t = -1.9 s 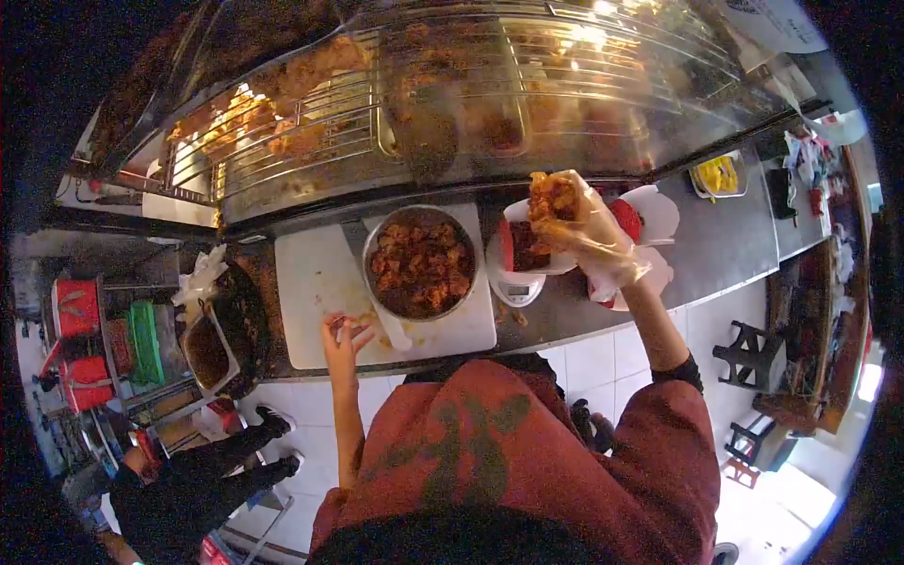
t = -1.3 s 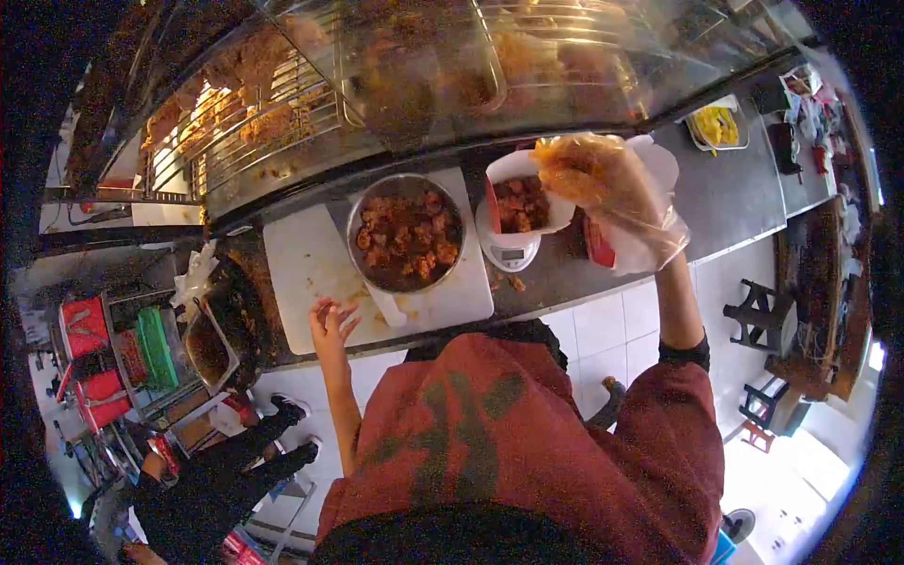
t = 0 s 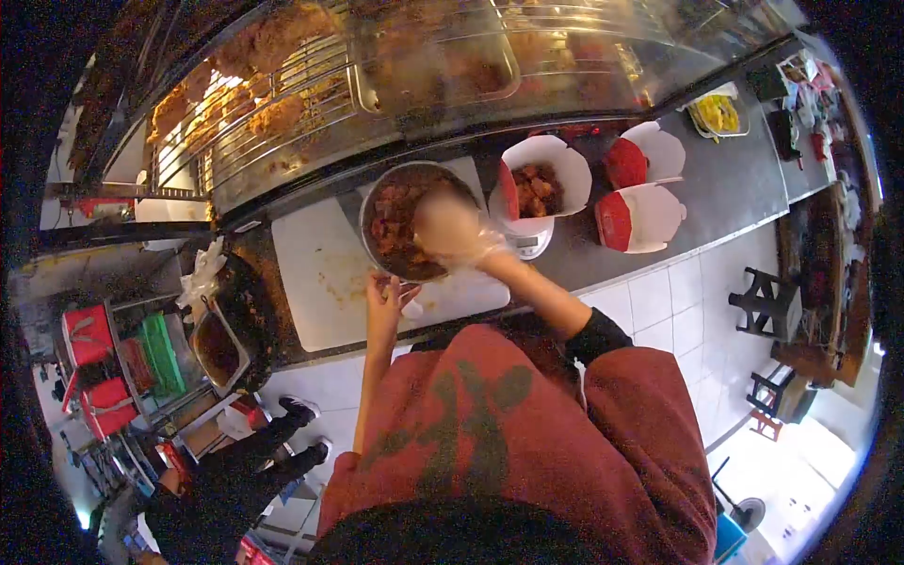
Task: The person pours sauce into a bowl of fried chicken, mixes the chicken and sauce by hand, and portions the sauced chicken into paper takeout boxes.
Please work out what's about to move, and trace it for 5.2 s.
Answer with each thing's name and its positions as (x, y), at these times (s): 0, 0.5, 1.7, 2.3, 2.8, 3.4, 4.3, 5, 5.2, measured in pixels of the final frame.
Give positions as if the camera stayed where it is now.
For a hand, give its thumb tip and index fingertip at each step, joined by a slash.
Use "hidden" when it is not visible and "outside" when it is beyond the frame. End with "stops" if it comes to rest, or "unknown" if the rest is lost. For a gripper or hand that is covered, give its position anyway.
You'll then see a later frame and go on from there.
red and white paper takeout box: (542, 181) (542, 181) (542, 181) (545, 202) (634, 201) (711, 192) stops
paper takeout box with white rice: (638, 220) (638, 220) (638, 220) (638, 220) (638, 220) (638, 220) (631, 221) (542, 193) (538, 194)
handful of sauced chicken: hidden (439, 207) (540, 190) hidden hidden hidden hidden hidden hidden
left hand: (394, 277)/(389, 273) (395, 276)/(391, 271) (394, 276)/(381, 272) (546, 215)/(509, 172) (644, 215)/(610, 169) (713, 230)/(702, 193) (619, 220)/(602, 200) (519, 181)/(497, 175) (522, 266)/(512, 252)
right hand: (424, 236)/(423, 220) (436, 197)/(431, 198) (572, 166)/(579, 142) (748, 295)/(731, 272) (790, 278)/(778, 265) (785, 284)/(774, 272) (783, 211)/(774, 205) (765, 221)/(751, 214) (756, 240)/(742, 233)

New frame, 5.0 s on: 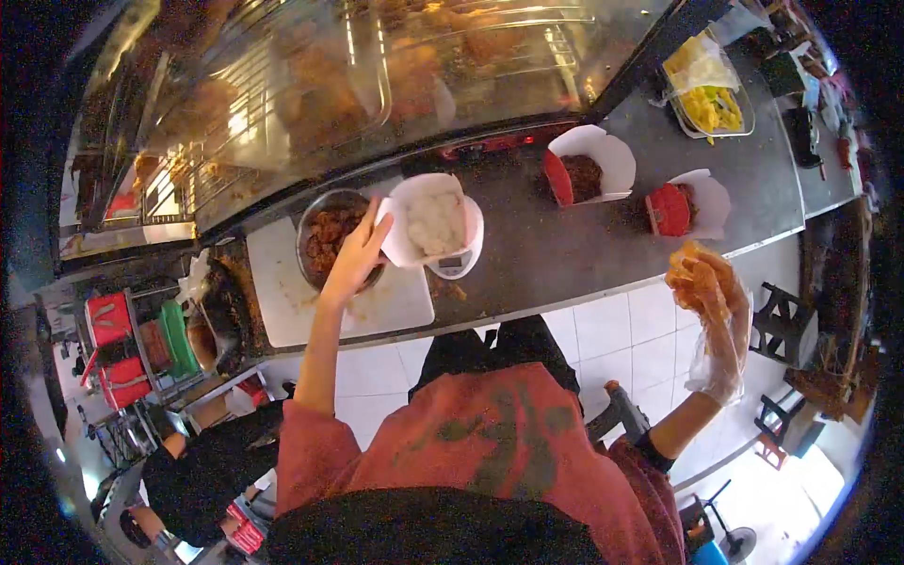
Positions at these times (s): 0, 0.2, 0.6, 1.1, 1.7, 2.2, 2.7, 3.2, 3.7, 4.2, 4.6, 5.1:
handful of sauced chicken: hidden hidden hidden hidden hidden (337, 247) (328, 227) (435, 184) (429, 226) (422, 234) stops
left hand: (386, 217)/(384, 206) (403, 298)/(397, 283) (451, 297)/(449, 270) (449, 307)/(442, 288) (312, 288)/(317, 284) (314, 291)/(319, 286) (309, 303)/(324, 297) (302, 307)/(309, 302) (302, 310)/(308, 305) (301, 310)/(306, 304) (299, 302)/(304, 299) (304, 290)/(309, 283)
right hand: (710, 266)/(698, 251) (683, 296)/(673, 279) (613, 329)/(613, 302) (402, 328)/(409, 289) (327, 248)/(315, 228) (319, 257)/(307, 239) (288, 270)/(289, 245) (380, 227)/(381, 179) (386, 245)/(377, 217) (377, 250)/(356, 206) (363, 247)/(352, 200) (284, 277)/(287, 247)

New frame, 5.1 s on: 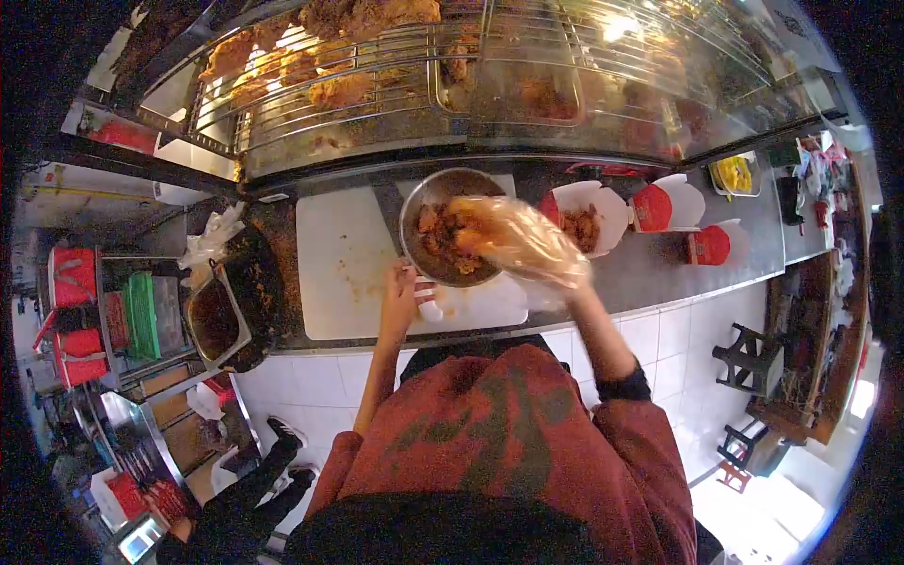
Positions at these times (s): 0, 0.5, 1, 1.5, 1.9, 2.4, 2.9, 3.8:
handful of sauced chicken: hidden hidden hidden hidden hidden (449, 223) (556, 220) (603, 219)
left hand: (409, 269)/(409, 263) (414, 269)/(411, 261) (415, 267)/(410, 259) (415, 266)/(411, 258) (417, 266)/(412, 260) (418, 268)/(415, 263) (419, 267)/(414, 260) (466, 256)/(434, 231)
right hand: (466, 239)/(466, 206) (435, 230)/(428, 216) (458, 214)/(466, 201) (442, 228)/(440, 216) (455, 251)/(441, 218) (460, 237)/(440, 214) (560, 233)/(557, 204) (695, 205)/(690, 190)

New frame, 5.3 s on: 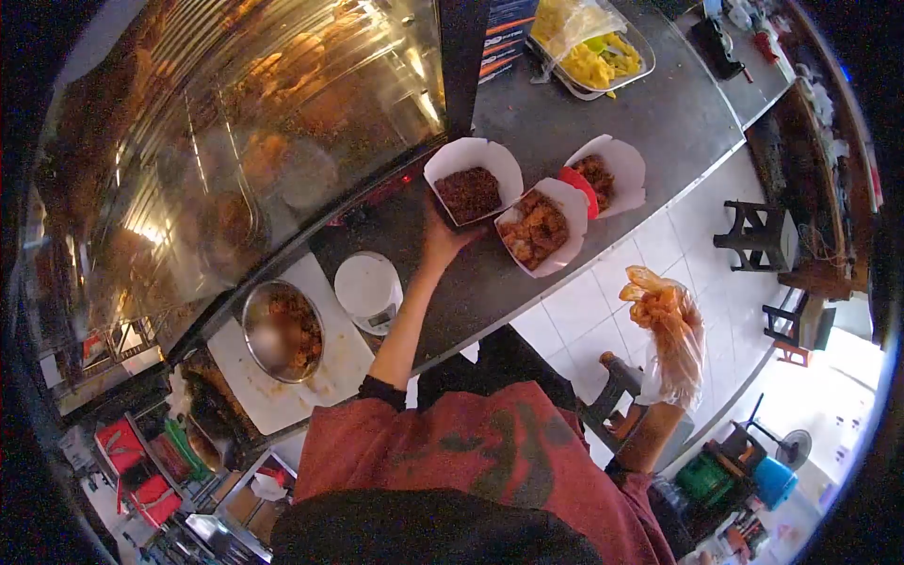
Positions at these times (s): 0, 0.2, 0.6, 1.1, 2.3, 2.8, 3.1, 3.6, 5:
paper takeout box with dark red rice: (472, 182) (450, 197) (340, 294) (340, 302) stops
handful of sauced chicken: hidden hidden hidden hidden hidden (289, 317) (272, 318) (338, 271) (342, 308)
left hand: (483, 230)/(445, 183) (460, 238)/(426, 203) (364, 315)/(332, 285) (394, 368)/(379, 345) (325, 434)/(325, 429) (287, 421)/(290, 415) (283, 410)/(287, 404) (287, 408)/(292, 402) (346, 473)/(347, 467)
right hand: (658, 302)/(654, 285) (664, 300)/(651, 291) (599, 311)/(591, 284) (521, 353)/(525, 318) (291, 349)/(274, 330) (267, 344)/(255, 328) (254, 368)/(250, 344) (288, 348)/(282, 318) (275, 356)/(270, 337)

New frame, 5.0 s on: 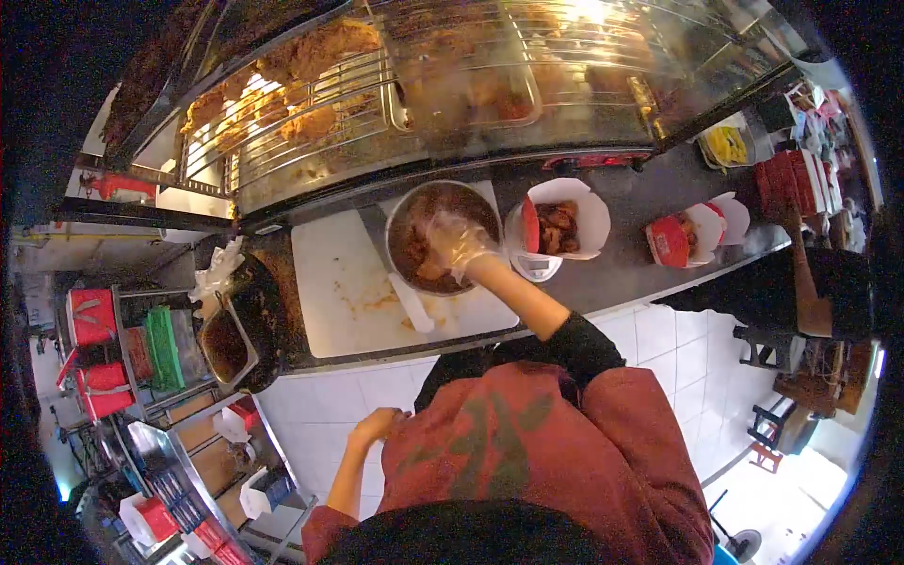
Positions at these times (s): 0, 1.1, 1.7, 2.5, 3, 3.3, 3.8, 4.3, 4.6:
left hand: (407, 422)/(403, 418) (407, 446)/(405, 449) (424, 442)/(421, 433) (427, 435)/(422, 430) (428, 426)/(423, 425) (437, 423)/(430, 424) (457, 425)/(447, 429) (473, 435)/(468, 437) (451, 380)/(438, 380)
right hand: (429, 256)/(430, 235) (439, 214)/(436, 220) (569, 200)/(571, 187) (661, 186)/(638, 167) (449, 252)/(440, 238) (508, 246)/(497, 214) (549, 235)/(538, 214) (569, 233)/(552, 208) (568, 237)/(554, 207)

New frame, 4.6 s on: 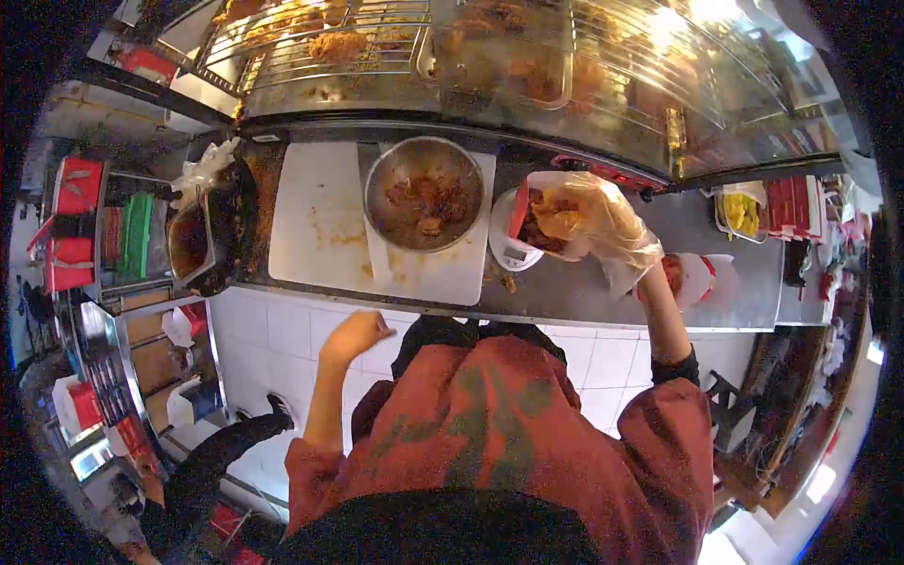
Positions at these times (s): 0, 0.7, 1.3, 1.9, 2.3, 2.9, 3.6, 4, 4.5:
paper takeout box with dark red rice: (551, 216) (551, 216) (554, 217) (618, 220) (632, 212) (650, 214) stops
left hand: (392, 338)/(380, 334) (378, 233)/(380, 231) (536, 257)/(524, 184) (617, 256)/(625, 207) (607, 243)/(612, 206) (534, 305)/(520, 293) (579, 338)/(594, 330) (571, 366)/(582, 353) (591, 322)/(596, 287)
right hand: (552, 229)/(548, 194) (595, 211)/(593, 191) (700, 294)/(689, 275) (732, 374)/(719, 368) (741, 373)/(732, 367) (777, 319)/(740, 264) (708, 234)/(665, 166) (683, 243)/(649, 182) (754, 399)/(738, 336)

